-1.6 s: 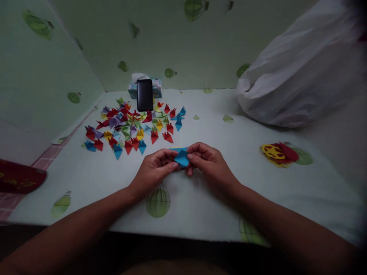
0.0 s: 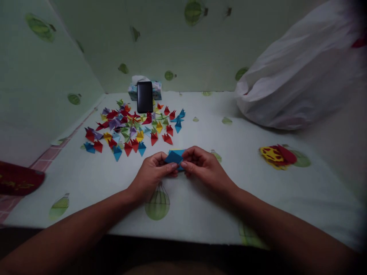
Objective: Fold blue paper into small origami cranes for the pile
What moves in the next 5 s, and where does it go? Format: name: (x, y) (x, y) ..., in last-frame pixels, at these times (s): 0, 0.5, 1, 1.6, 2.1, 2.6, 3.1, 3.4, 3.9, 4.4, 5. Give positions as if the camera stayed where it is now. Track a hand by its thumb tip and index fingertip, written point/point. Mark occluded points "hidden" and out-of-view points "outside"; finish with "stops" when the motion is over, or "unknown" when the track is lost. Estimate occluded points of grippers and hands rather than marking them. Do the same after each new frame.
right hand: (180, 163)/(184, 160) (183, 164)/(183, 160) (183, 165)/(179, 163) (183, 166)/(176, 161) (182, 166)/(180, 167) (182, 164)/(183, 166) (181, 165)/(183, 166) (182, 164)/(185, 167) (180, 167)/(184, 170) (179, 159)/(179, 167) (179, 166)/(185, 173)

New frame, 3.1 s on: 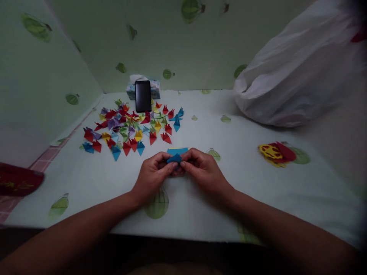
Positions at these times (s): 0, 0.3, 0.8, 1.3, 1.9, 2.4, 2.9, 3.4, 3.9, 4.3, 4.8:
small folded blue origami paper: (175, 159) (176, 160) (175, 164) (174, 161) (176, 162) (179, 166) (179, 163) (174, 159) (177, 159) (177, 158) (177, 162)
left hand: (180, 163)/(177, 162) (180, 163)/(176, 164) (179, 163)/(175, 164) (175, 160)/(171, 162) (178, 160)/(173, 164) (180, 164)/(175, 169) (182, 166)/(173, 173) (177, 161)/(170, 169) (176, 159)/(172, 161) stops

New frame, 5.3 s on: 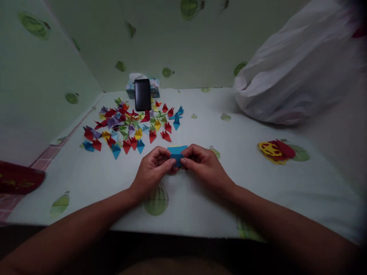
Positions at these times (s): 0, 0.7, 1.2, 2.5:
left hand: (178, 161)/(170, 158) (178, 161)/(175, 162) (181, 162)/(176, 162) (179, 160)/(175, 165)

